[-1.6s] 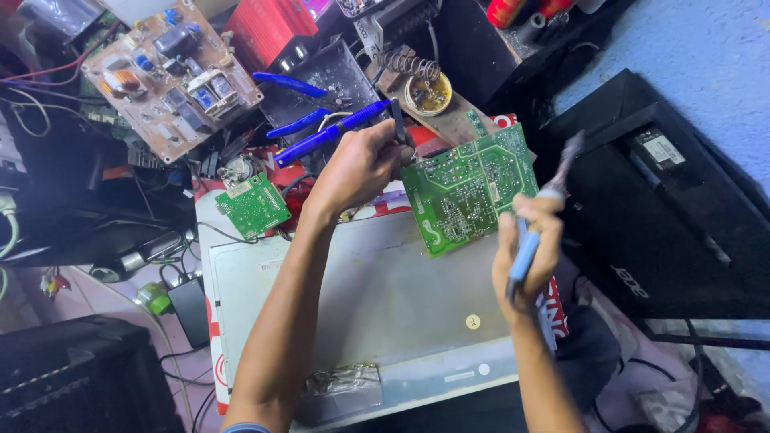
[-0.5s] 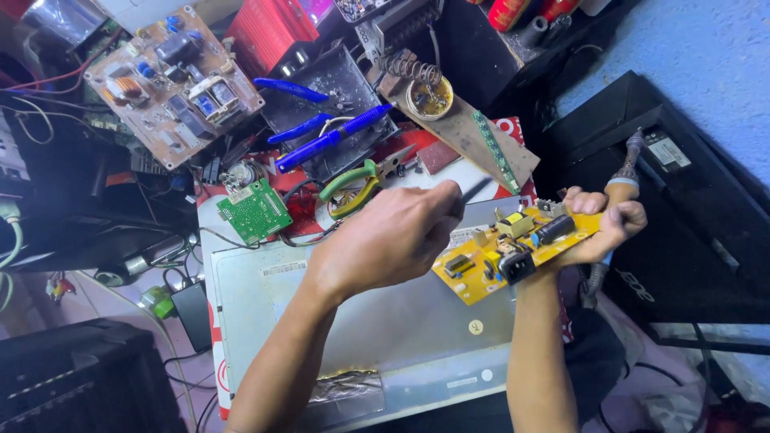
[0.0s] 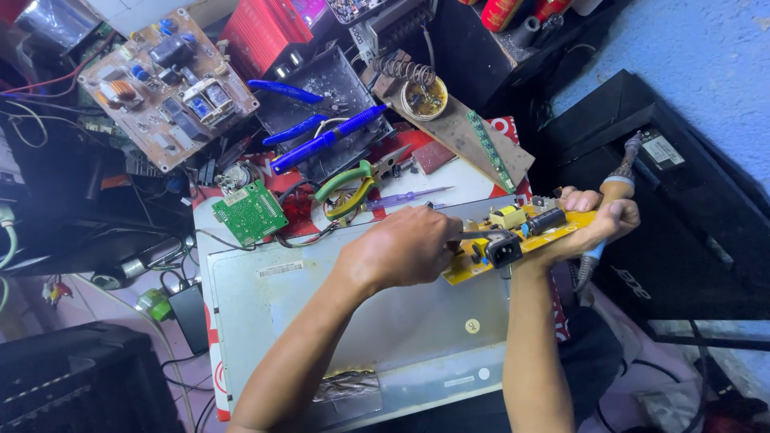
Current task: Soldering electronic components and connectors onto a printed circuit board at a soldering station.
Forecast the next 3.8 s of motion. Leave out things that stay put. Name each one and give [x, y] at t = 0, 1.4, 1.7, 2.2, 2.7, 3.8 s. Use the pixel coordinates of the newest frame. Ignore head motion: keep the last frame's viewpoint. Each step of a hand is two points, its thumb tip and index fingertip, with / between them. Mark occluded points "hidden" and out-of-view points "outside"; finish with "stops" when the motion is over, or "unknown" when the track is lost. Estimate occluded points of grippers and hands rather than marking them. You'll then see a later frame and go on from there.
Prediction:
green and yellow circuit board: [520, 241] [520, 243] [524, 243] [521, 240] [508, 246] [504, 246]
soldering iron with blue handle: [615, 197] [611, 197] [612, 197] [611, 196] [606, 198] [598, 198]
metal tweezers: [472, 236] [501, 246] [495, 272] [479, 266] [426, 324] [425, 331]
left hand: [447, 254]/[443, 251] [470, 265]/[475, 262] [464, 276]/[480, 282] [449, 264]/[461, 274] [431, 319]/[440, 308] [425, 314]/[441, 304]
right hand: [622, 214]/[602, 216] [619, 218]/[613, 208] [617, 216]/[616, 207] [615, 214]/[610, 206] [613, 220]/[609, 210] [609, 221]/[601, 205]

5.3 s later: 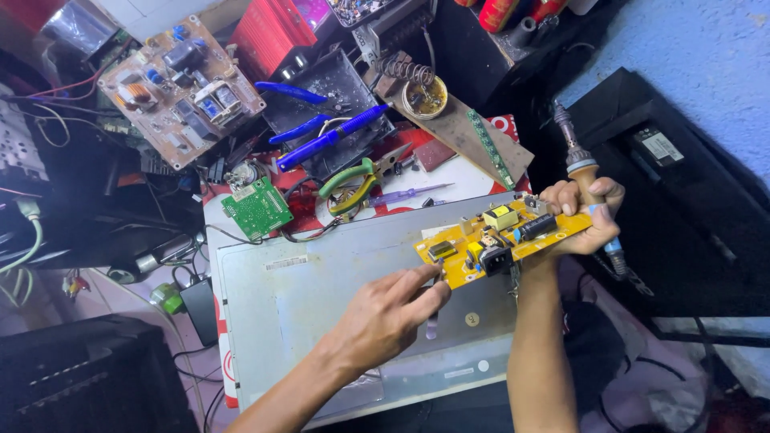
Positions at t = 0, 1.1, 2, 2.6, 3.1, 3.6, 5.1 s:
green and yellow circuit board: [503, 239] [504, 241] [507, 228] [468, 186] [468, 180] stops
soldering iron with blue handle: [587, 184] [584, 179] [591, 172] [566, 161] [588, 170] [585, 205] [444, 275]
metal tweezers: [434, 307] [435, 290] [432, 272] [383, 144] [389, 133] [387, 129] [385, 126]
left hand: [428, 298]/[448, 286] [434, 273]/[446, 279] [437, 262]/[445, 268] [402, 170]/[407, 170] [405, 159]/[409, 158] [399, 152]/[402, 156] [402, 152]/[405, 153]
right hand: [607, 208]/[601, 193] [607, 202]/[601, 187] [617, 191]/[598, 173] [507, 153]/[555, 159] [573, 168]/[579, 170] [599, 218]/[599, 208] [431, 272]/[440, 271]

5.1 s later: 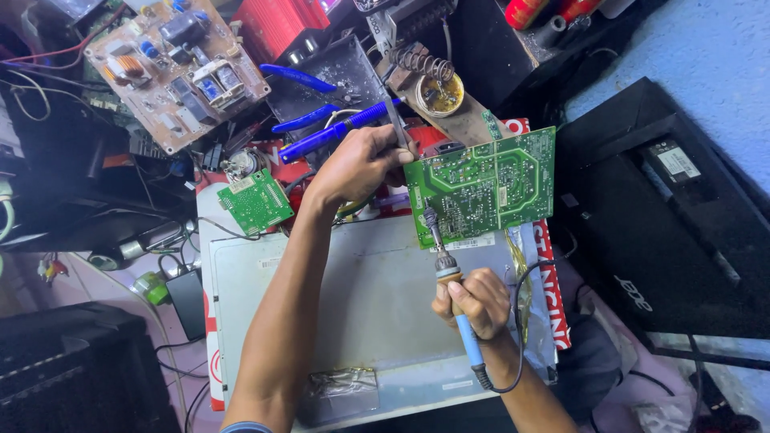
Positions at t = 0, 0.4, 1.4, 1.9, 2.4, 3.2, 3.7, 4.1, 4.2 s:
green and yellow circuit board: [480, 188] [481, 186] [481, 184] [476, 188] [478, 191] [505, 198] [513, 230] [524, 244] [525, 245]
soldering iron with blue handle: [452, 290] [443, 291] [503, 252] [579, 175] [568, 159] [607, 184] [623, 205] [628, 211] [628, 211]
metal tweezers: [397, 125] [397, 125] [404, 133] [406, 131] [410, 130] [462, 168] [456, 183] [469, 210] [472, 212]
left hand: [413, 155]/[416, 156] [412, 155]/[415, 159] [401, 163]/[407, 165] [403, 160]/[401, 159] [410, 163]/[405, 162] [434, 182]/[441, 184] [435, 206]/[431, 205] [446, 231]/[427, 230] [449, 236]/[431, 232]
right hand: [438, 286]/[448, 285] [429, 290]/[436, 288] [483, 251]/[490, 242] [553, 163]/[564, 167] [527, 151]/[545, 156] [585, 173]/[592, 184] [628, 217]/[630, 217] [648, 247]/[632, 222] [649, 248]/[631, 222]

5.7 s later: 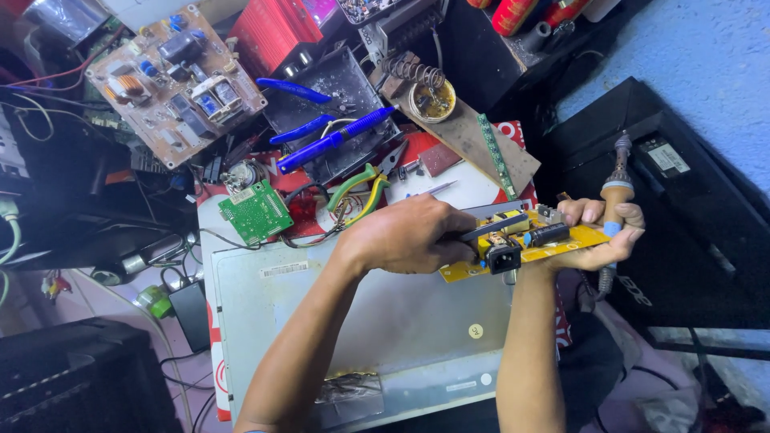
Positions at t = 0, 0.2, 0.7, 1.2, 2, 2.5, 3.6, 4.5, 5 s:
green and yellow circuit board: [522, 244] [522, 244] [511, 221] [500, 208] [481, 202] [476, 196] [468, 214] [486, 219] [458, 219]
metal tweezers: [490, 229] [490, 230] [480, 210] [456, 172] [425, 132] [412, 122] [417, 154] [428, 183] [431, 140]
left hand: [463, 256]/[447, 251] [462, 257]/[444, 254] [458, 246]/[438, 234] [461, 193]/[416, 201] [437, 159]/[443, 173] [427, 140]/[400, 172] [439, 205]/[442, 198] [439, 233]/[452, 206] [455, 201]/[450, 194]
right hand: [637, 234]/[618, 212] [635, 235]/[623, 212] [637, 214]/[619, 203] [587, 182]/[611, 199] [569, 171]/[602, 192] [561, 170]/[599, 190] [590, 207]/[609, 215] [620, 213]/[607, 216] [553, 174]/[597, 189]

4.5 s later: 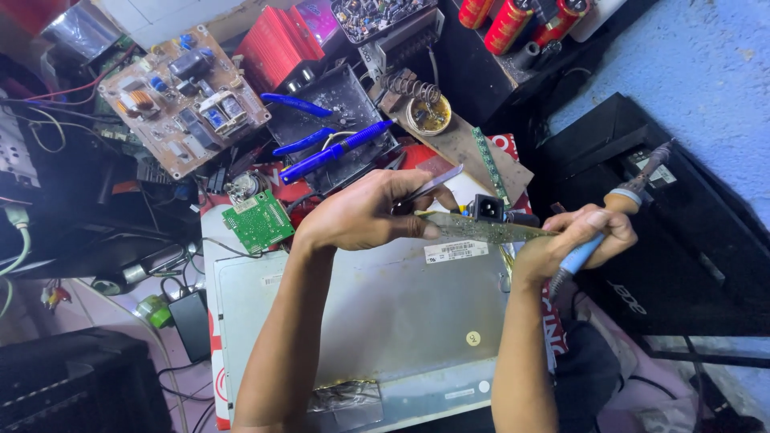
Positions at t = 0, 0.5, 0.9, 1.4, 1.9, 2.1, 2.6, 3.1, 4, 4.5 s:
green and yellow circuit board: [481, 224] [454, 224] [442, 238] [439, 220] [438, 213] [434, 224] [435, 226] [471, 199] [499, 191] [461, 220]
soldering iron with blue handle: [614, 210] [596, 197] [563, 192] [557, 193] [566, 187] [536, 188] [538, 195] [590, 193] [612, 199] [549, 177]
metal tweezers: [426, 189] [428, 149] [430, 153] [406, 138] [394, 127] [403, 136] [401, 150] [398, 130] [416, 141] [378, 212]
left hand: [437, 236]/[449, 210] [451, 206]/[447, 200] [450, 199]/[437, 211] [427, 170]/[421, 182] [430, 164]/[425, 165] [444, 179]/[438, 179] [431, 187]/[424, 189] [432, 153]/[431, 158] [429, 163]/[424, 180] [403, 240]/[395, 241]
right hand: [607, 217]/[596, 220] [544, 181]/[586, 195] [488, 192]/[542, 194] [501, 188]/[535, 195] [501, 183]/[543, 184] [474, 192]/[514, 195] [464, 199]/[510, 205] [520, 180]/[561, 191] [569, 183]/[603, 195] [501, 180]/[533, 181]

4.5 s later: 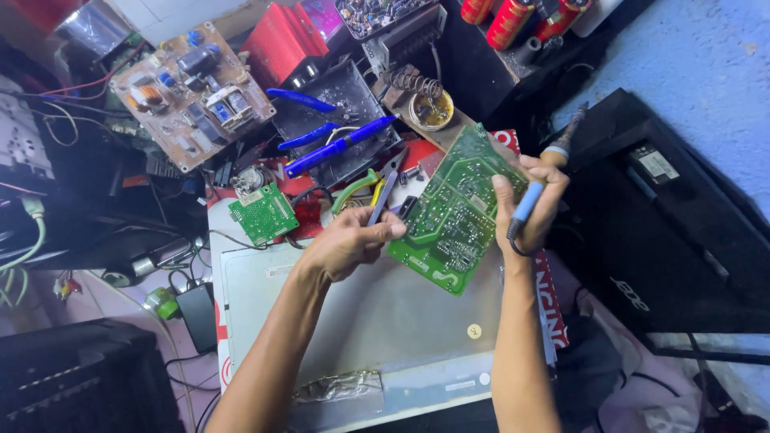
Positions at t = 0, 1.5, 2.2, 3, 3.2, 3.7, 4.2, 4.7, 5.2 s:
green and yellow circuit board: [462, 210] [447, 212] [445, 211] stops
soldering iron with blue handle: [549, 168] [492, 223] [505, 232] [477, 315] [476, 311] [479, 319] [472, 321] [496, 297] [504, 280]
metal tweezers: [380, 202] [378, 228] [377, 227] stops
left hand: [404, 230]/[396, 231] [408, 244]/[405, 248] [406, 238]/[402, 245] [399, 235]/[390, 244] [398, 234]/[387, 246] [401, 235]/[378, 249] [401, 236]/[383, 251] [400, 236]/[379, 251] [401, 234]/[397, 245]
right hand: [501, 171]/[533, 173] [439, 245]/[475, 240] [488, 255]/[497, 237] [481, 324]/[488, 313] [480, 322]/[488, 309] [476, 322]/[491, 320] [474, 325]/[483, 318] [485, 300]/[503, 291] [510, 283]/[509, 279]

